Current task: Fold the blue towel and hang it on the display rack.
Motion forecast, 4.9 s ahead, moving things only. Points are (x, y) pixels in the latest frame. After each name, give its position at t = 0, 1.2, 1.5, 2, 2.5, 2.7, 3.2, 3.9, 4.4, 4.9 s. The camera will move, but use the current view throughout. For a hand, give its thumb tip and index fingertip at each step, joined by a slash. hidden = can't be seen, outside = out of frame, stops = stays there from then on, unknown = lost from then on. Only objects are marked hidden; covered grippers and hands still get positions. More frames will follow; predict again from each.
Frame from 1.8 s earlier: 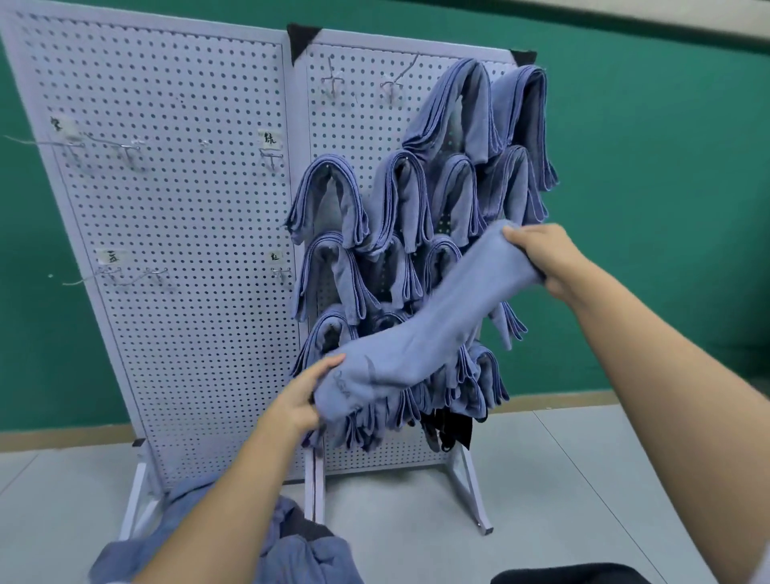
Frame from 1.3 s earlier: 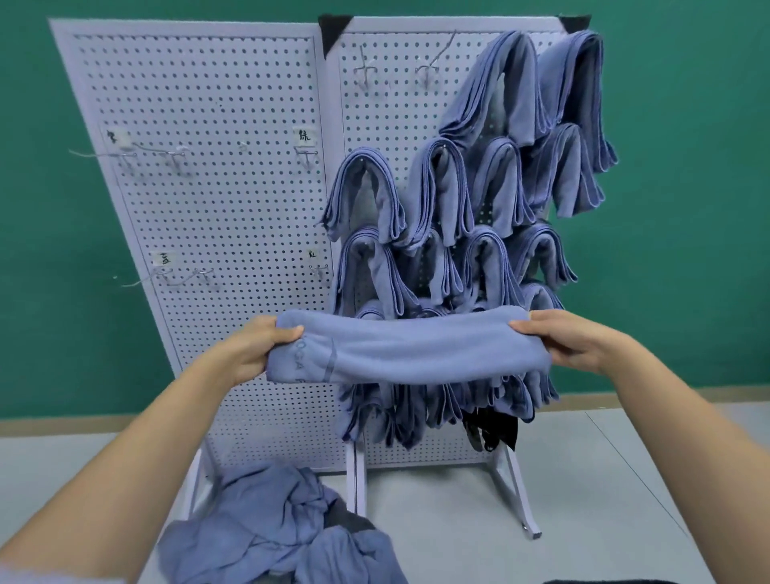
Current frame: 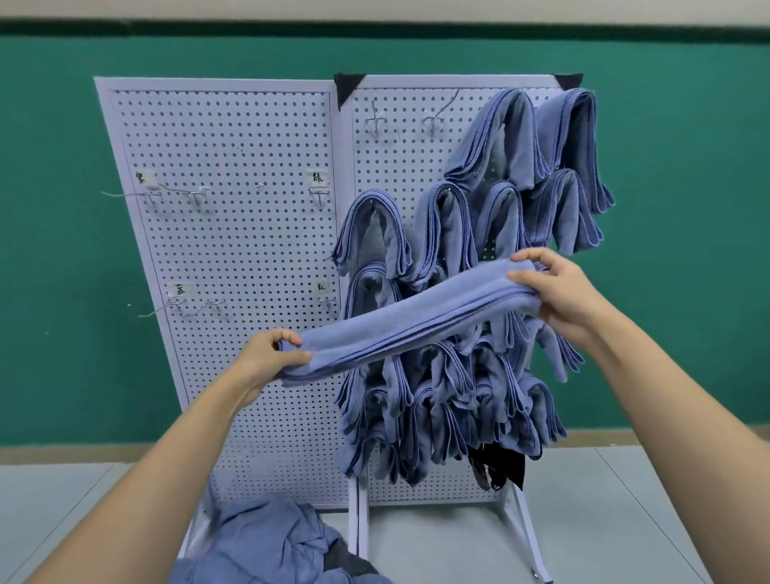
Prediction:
blue towel: (409, 323) (401, 306) (402, 295) (432, 239) (469, 73) (461, 56) (439, 130) (438, 135) (442, 157) (442, 157)
left hand: (309, 359)/(301, 350) (368, 298)/(375, 286) (399, 267)/(401, 260) (412, 231)/(424, 214) (447, 66)/(458, 58) (441, 47)/(449, 45) (427, 112)/(434, 108) (426, 175)/(411, 150) (385, 291)/(392, 283) (325, 491)/(334, 487)
right hand: (508, 275)/(511, 262) (494, 329)/(489, 325) (414, 279)/(423, 256) (466, 224)/(461, 210) (499, 59)/(497, 47) (493, 45)/(490, 35) (461, 117)/(464, 113) (457, 173)/(470, 162) (423, 278)/(426, 271) (377, 480)/(378, 476)

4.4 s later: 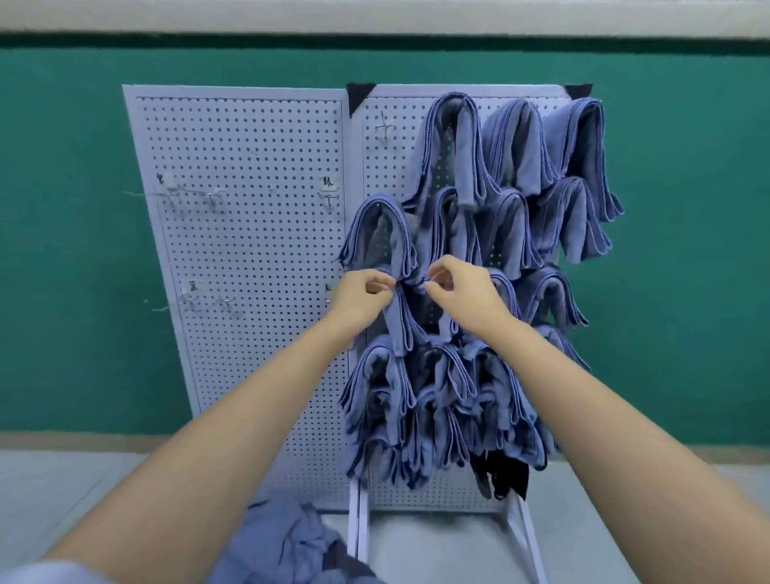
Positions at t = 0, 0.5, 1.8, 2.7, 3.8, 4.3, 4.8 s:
blue towel: hidden outside (361, 559) (399, 535) (383, 461) (387, 465) (381, 485)
left hand: (388, 292)/(395, 284) (324, 490)/(333, 486) (363, 523)/(353, 519) (433, 492)/(415, 482) (367, 380)/(385, 383) (320, 396)/(324, 407) (299, 416)/(302, 418)
right hand: (425, 280)/(429, 273) (376, 481)/(377, 477) (392, 519)/(388, 526) (427, 405)/(420, 408) (437, 396)/(436, 406) (464, 388)/(460, 382) (470, 404)/(463, 404)

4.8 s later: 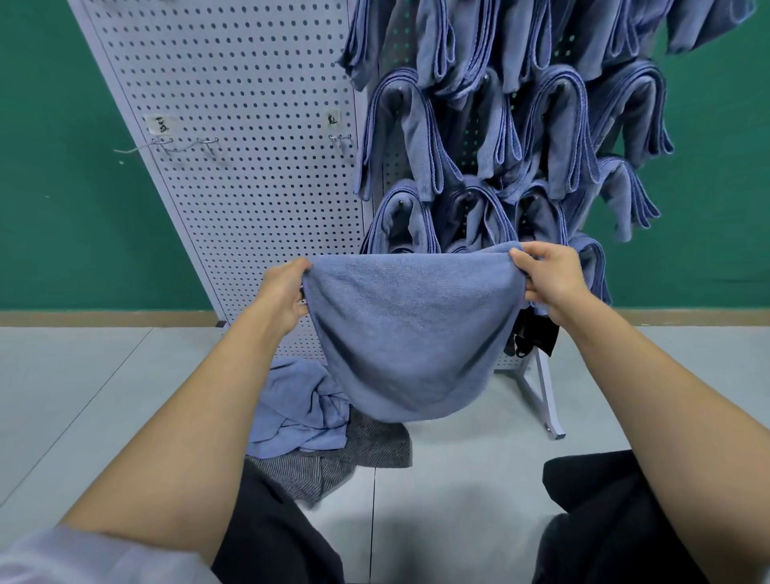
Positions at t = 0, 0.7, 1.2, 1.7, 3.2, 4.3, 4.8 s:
blue towel: (413, 331) (412, 338) (411, 336) (417, 341) (432, 333) (466, 306) (506, 164)
left hand: (312, 269)/(316, 270) (328, 293)/(331, 269) (316, 272)/(317, 277) (325, 264)/(326, 269) (415, 259)/(427, 260) (452, 195)/(464, 196) (445, 243)/(434, 266)
right hand: (514, 250)/(504, 251) (502, 283)/(501, 263) (516, 267)/(518, 271) (507, 255)/(527, 267) (462, 300)/(464, 261) (473, 213)/(500, 228) (516, 7)/(545, 26)

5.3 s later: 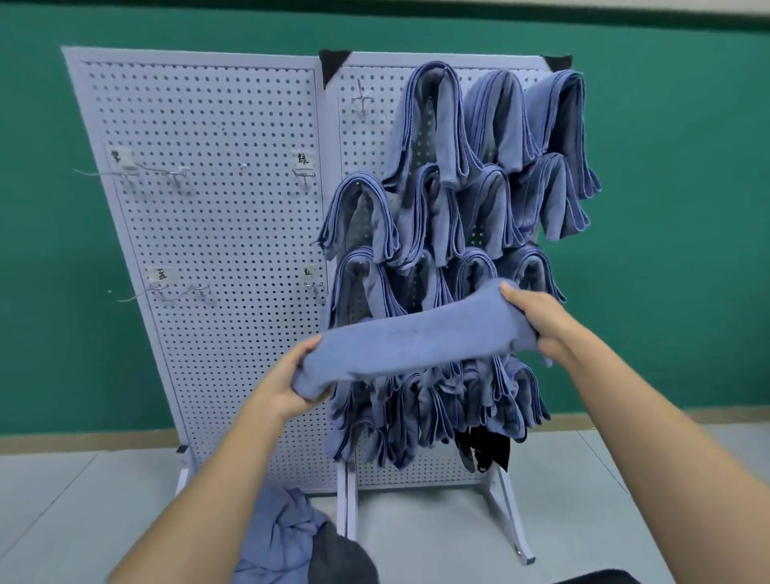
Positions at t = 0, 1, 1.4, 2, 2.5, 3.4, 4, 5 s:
blue towel: (419, 340) (342, 352) (342, 336) (362, 325) (380, 354) (363, 288) (371, 160) (360, 117)
left hand: (327, 345)/(331, 353) (227, 342)/(238, 337) (215, 326)/(225, 319) (267, 339)/(248, 332) (340, 314)/(351, 322) (341, 251)/(329, 243) (333, 152)/(348, 138) (340, 141)/(329, 121)
right hand: (501, 288)/(496, 300) (436, 347)/(422, 341) (443, 332)/(436, 328) (451, 288)/(449, 279) (380, 249)/(381, 242) (365, 276)/(372, 250) (399, 145)/(394, 120) (363, 136)/(386, 120)

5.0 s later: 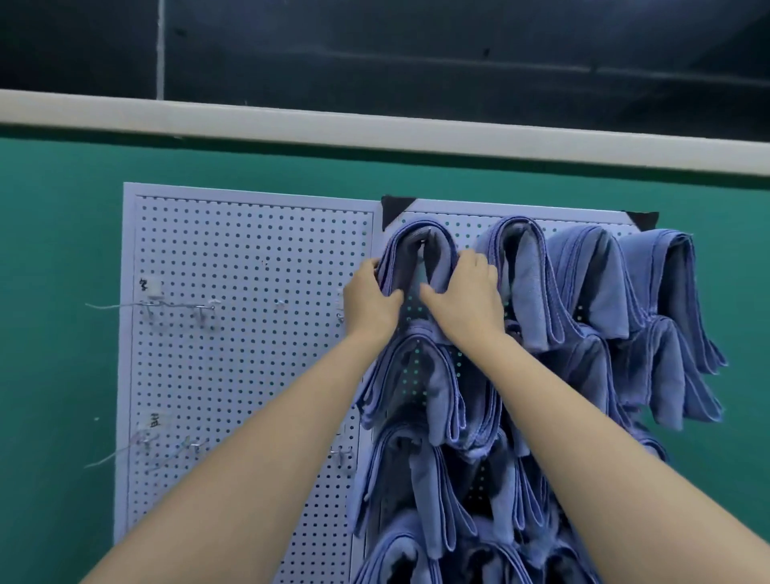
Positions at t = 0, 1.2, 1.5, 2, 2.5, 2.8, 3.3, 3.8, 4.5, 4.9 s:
blue towel: (416, 259) (400, 294) (400, 294) (400, 294) (400, 294) (400, 294) (400, 294) (400, 294) hidden hidden
left hand: (397, 288)/(386, 265) outside outside outside outside outside outside outside outside outside
right hand: (426, 285)/(453, 269) outside outside outside outside outside (302, 583)/outside outside outside outside

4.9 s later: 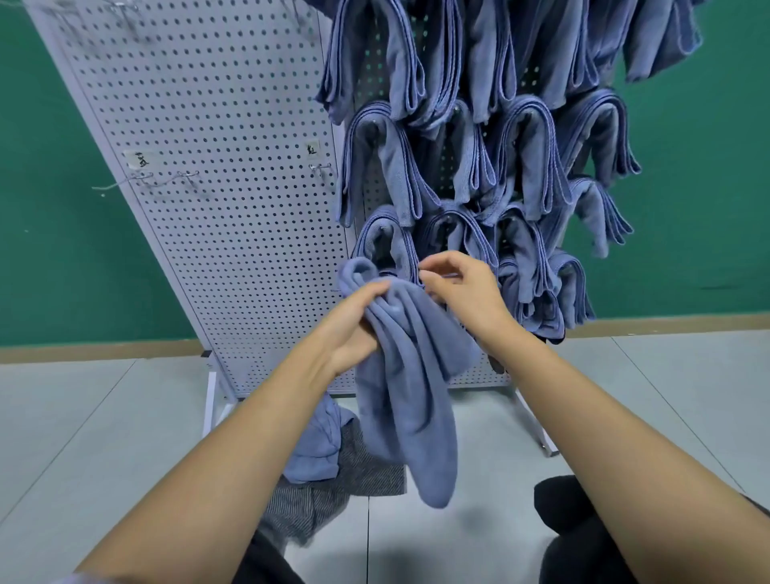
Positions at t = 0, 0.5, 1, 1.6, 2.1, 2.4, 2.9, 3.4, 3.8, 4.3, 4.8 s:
blue towel: (407, 367) (380, 303) (400, 337) (407, 336) (406, 336) (409, 345) (401, 343) (402, 339) (395, 360) (412, 369) (397, 353)
left hand: (394, 284)/(412, 293) (352, 232)/(378, 236) (340, 267)/(342, 279) (307, 287)/(312, 293) (312, 290)/(314, 291) (307, 296)/(304, 283) (309, 308)/(308, 285) (295, 285)/(297, 297) (323, 281)/(323, 286) (401, 285)/(403, 286) (398, 281)/(407, 280)
right hand: (423, 274)/(418, 269) (430, 292)/(423, 306) (484, 242)/(473, 259) (509, 255)/(505, 256) (505, 267)/(506, 271) (507, 265)/(516, 269) (498, 292)/(495, 275) (504, 271)/(509, 278) (466, 279)/(471, 284) (410, 288)/(410, 289) (445, 288)/(434, 274)

